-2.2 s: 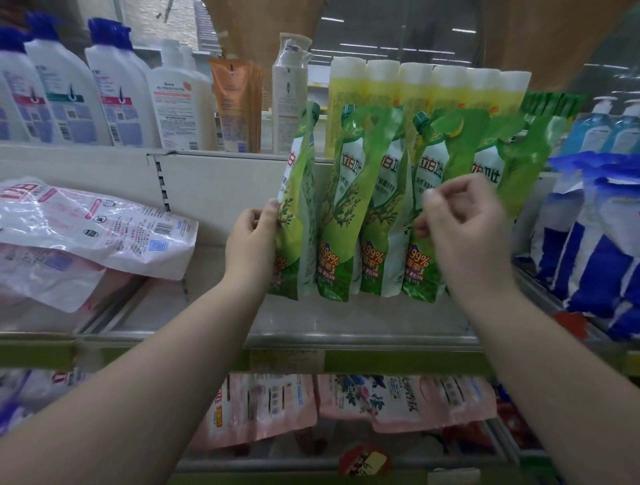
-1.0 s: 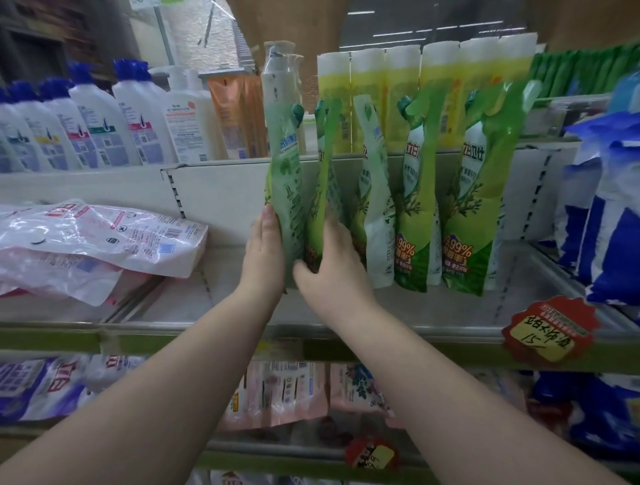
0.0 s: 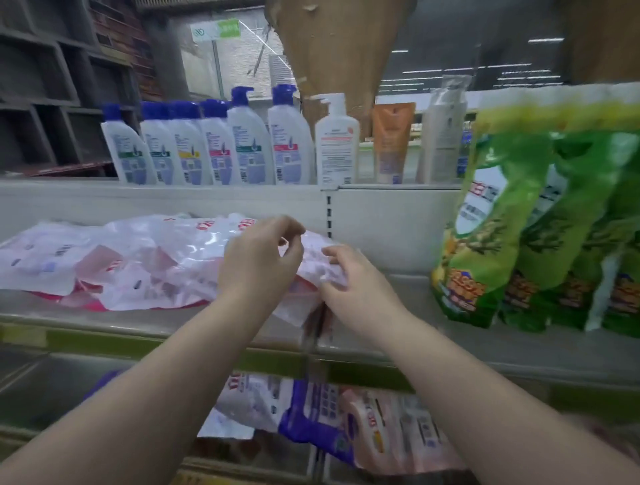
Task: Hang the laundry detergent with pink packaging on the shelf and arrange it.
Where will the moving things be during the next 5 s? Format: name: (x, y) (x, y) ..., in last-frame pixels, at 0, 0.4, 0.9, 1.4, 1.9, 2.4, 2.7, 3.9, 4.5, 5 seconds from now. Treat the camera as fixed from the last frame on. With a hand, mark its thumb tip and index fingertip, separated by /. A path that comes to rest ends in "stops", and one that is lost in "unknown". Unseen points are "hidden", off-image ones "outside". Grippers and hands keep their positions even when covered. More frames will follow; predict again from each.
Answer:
pink detergent pouch: (300, 252) (276, 248) (300, 236) (364, 219) (370, 220) (384, 223) (395, 222) stops
pink detergent pouch: (205, 250) (205, 250) (199, 263) (289, 234) (329, 216) (334, 216) (354, 217) (296, 242) stops
pink detergent pouch: hidden (197, 255) (197, 255) (197, 255) (197, 255) (197, 255) (197, 255) (197, 255) (209, 254) (216, 255)
left hand: (294, 238)/(303, 234) (236, 236)/(225, 223) (192, 249)/(190, 282) (312, 243)/(293, 197) (337, 263)/(338, 227) (357, 269)/(333, 236) (373, 275)/(356, 242) (206, 266)/(213, 247) (120, 279)/(113, 275) (113, 279)/(108, 291)
right hand: (323, 278)/(321, 250) (278, 269)/(287, 238) (300, 221)/(290, 242) (378, 204)/(364, 209) (366, 257)/(370, 219) (369, 281)/(393, 236) (381, 285)/(402, 243) (208, 282)/(215, 251) (155, 290)/(172, 237) (180, 276)/(194, 234)

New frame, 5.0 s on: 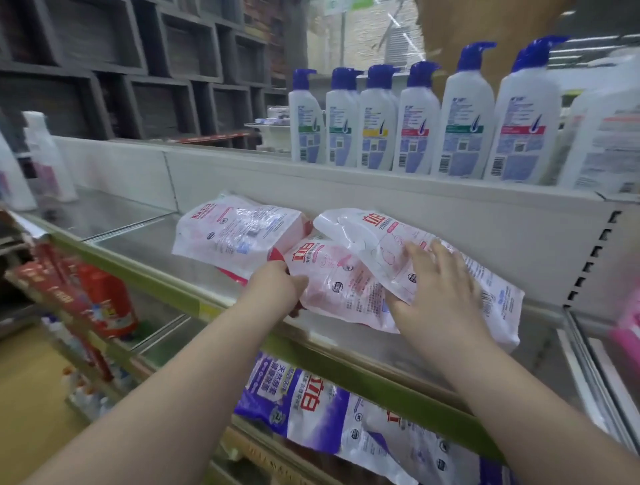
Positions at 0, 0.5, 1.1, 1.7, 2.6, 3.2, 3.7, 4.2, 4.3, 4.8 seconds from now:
pink detergent pouch: (415, 265) (466, 236) (578, 247) outside (639, 260) stops
pink detergent pouch: (335, 282) (408, 214) (506, 226) (549, 231) (541, 249) stops
pink detergent pouch: (240, 232) (240, 232) (240, 232) (240, 232) (240, 232) (236, 227) (242, 214) (358, 206) (366, 210) (385, 220)
pink detergent pouch: (240, 275) (240, 275) (240, 275) (240, 275) (240, 275) (240, 275) (240, 275) (240, 275) (240, 275) (239, 247)
left hand: (302, 274)/(294, 286) (420, 195)/(424, 192) (518, 280)/(511, 248) (631, 299)/(546, 242) (337, 242)/(349, 238) (189, 238)/(172, 234) (208, 202)/(201, 208) (283, 303)/(302, 278) (291, 308)/(307, 276) (308, 278)/(309, 271)
right hand: (388, 291)/(406, 239) (474, 228)/(448, 240) (543, 274)/(543, 259) (616, 292)/outside (331, 258)/(338, 245) (205, 258)/(221, 221) (206, 249)/(230, 193) (361, 189)/(346, 190) (372, 191)/(355, 183) (368, 202)/(372, 206)

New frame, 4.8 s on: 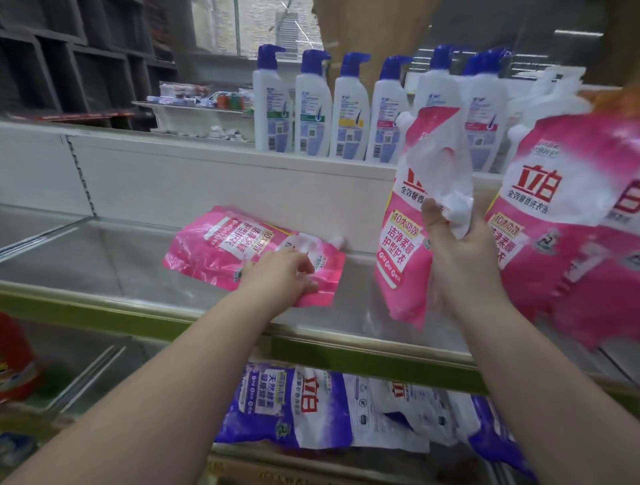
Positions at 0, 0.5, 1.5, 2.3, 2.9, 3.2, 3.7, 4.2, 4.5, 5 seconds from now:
pink detergent pouch: (610, 260) (610, 260) (610, 260) (610, 260) (610, 260) (610, 260) (610, 260) (610, 260) (610, 260) outside
pink detergent pouch: (535, 220) (535, 220) (535, 220) (528, 216) (465, 217) (437, 212) (443, 212) (457, 214) stops
pink detergent pouch: (420, 212) (430, 218) (451, 212) (466, 220) (414, 210) (383, 206) (392, 210) stops
pink detergent pouch: (255, 255) (325, 220) (411, 206) (405, 212) (365, 209) (340, 206) (353, 221) stops
left hand: (320, 279)/(314, 270) (347, 183)/(354, 199) (432, 239)/(422, 217) (442, 254)/(404, 213) (391, 248)/(376, 220) (366, 232)/(339, 224) (381, 226)/(363, 219) (498, 270)/(483, 246) (567, 269)/(550, 240) (601, 261)/(560, 251)
right hand: (424, 196)/(423, 199) (443, 225)/(456, 212) (444, 269)/(461, 227) (509, 264)/(524, 233) (457, 276)/(446, 247) (428, 273)/(425, 235) (440, 272)/(450, 240) (478, 265)/(487, 239) (612, 262)/(605, 232) outside/(632, 238)

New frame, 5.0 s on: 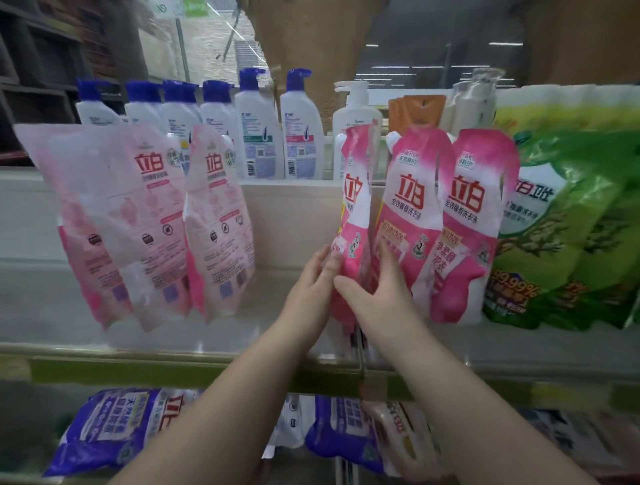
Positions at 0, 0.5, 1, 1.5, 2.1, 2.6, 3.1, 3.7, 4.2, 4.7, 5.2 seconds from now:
pink detergent pouch: (470, 225) (470, 225) (470, 225) (470, 225) (470, 225) (470, 225) (470, 225) (470, 225) (452, 221) (370, 218) (371, 227)
pink detergent pouch: (410, 215) (410, 215) (410, 215) (410, 215) (411, 221) (329, 212) (324, 231) stops
pink detergent pouch: (352, 220) (279, 216) (265, 226) stops
left hand: (339, 252)/(335, 246) (271, 255)/(272, 244) (315, 263)/(315, 256) (387, 250)/(389, 242) (404, 253)/(391, 245) (313, 252)/(318, 244) (325, 256)/(331, 269) (457, 264)/(458, 256) (455, 259)/(463, 258) (394, 277)/(380, 253) (413, 290)/(424, 280)
right hand: (332, 272)/(365, 229) (258, 283)/(268, 244) (291, 288)/(287, 270) (402, 253)/(408, 235) (398, 265)/(411, 231) (319, 274)/(327, 239) (328, 271)/(327, 254) (531, 259)/(542, 248) (438, 272)/(441, 252) (369, 286)/(371, 252) (403, 287)/(409, 268)

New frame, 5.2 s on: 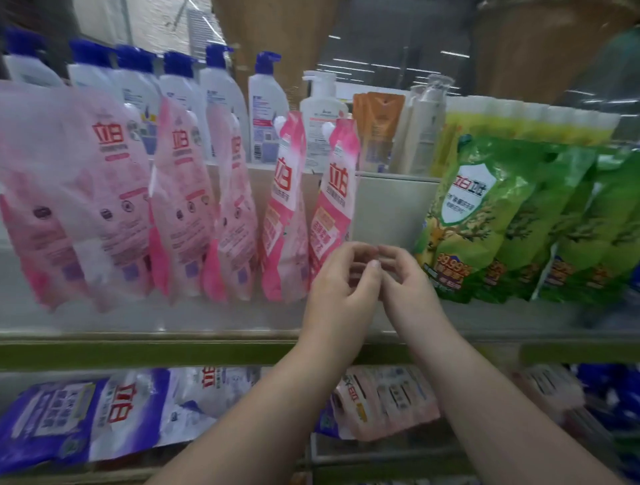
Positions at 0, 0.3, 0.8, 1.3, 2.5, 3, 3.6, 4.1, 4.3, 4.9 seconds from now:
green detergent pouch: (465, 220) (465, 220) (465, 220) (474, 218) (388, 213) stops
green detergent pouch: (520, 230) (520, 230) (520, 230) (524, 215) (434, 214) stops
green detergent pouch: (555, 235) (555, 235) (555, 235) (555, 235) (555, 235) (555, 235) (545, 221) (540, 221) (533, 221) (482, 214)
green detergent pouch: (585, 230) (585, 230) (585, 230) (585, 230) (585, 230) (585, 230) (598, 226) (597, 227) (597, 227) (567, 228)
green detergent pouch: (622, 240) (622, 240) (622, 240) (622, 240) (622, 240) (622, 240) (623, 228) (600, 226) (595, 226) (556, 226)
left hand: (375, 265)/(384, 256) (413, 246)/(418, 234) (504, 220)/(481, 207) (502, 253)/(470, 212) (487, 239)/(485, 238) (601, 241)/(564, 223) (572, 246)/(545, 211) (561, 245)/(558, 216) (552, 245)/(544, 214) (501, 247)/(498, 221)
right hand: (365, 265)/(370, 249) (416, 251)/(420, 228) (536, 228)/(538, 216) (499, 254)/(506, 223) (478, 239)/(453, 233) (619, 234)/(624, 223) (598, 245)/(627, 224) (591, 252)/(593, 235) (588, 253)/(589, 235) (549, 249)/(549, 231)

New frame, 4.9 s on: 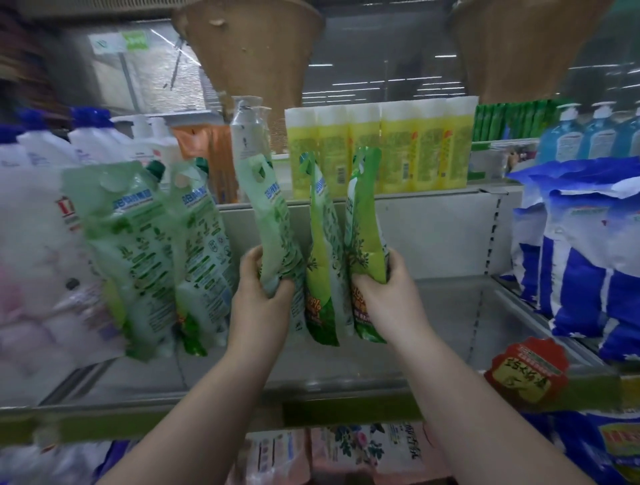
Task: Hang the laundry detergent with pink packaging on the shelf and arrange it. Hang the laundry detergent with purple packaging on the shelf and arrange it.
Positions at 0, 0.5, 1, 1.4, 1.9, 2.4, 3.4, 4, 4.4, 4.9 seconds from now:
green detergent pouch: (277, 240) (248, 241) (248, 254) (248, 254) (248, 254) hidden hidden hidden hidden hidden
green detergent pouch: (325, 250) (280, 254) (250, 246) (250, 246) hidden hidden hidden hidden hidden hidden
green detergent pouch: (367, 242) (339, 243) (336, 247) (336, 247) hidden hidden hidden hidden hidden hidden
left hand: (284, 278)/(269, 249) (254, 281)/(245, 263) (236, 271)/(233, 267) (145, 282)/(156, 299) outside outside outside outside outside outside
right hand: (356, 272)/(363, 249) (321, 271)/(339, 251) (334, 243)/(362, 229) (181, 289)/(195, 292) outside outside outside outside outside outside

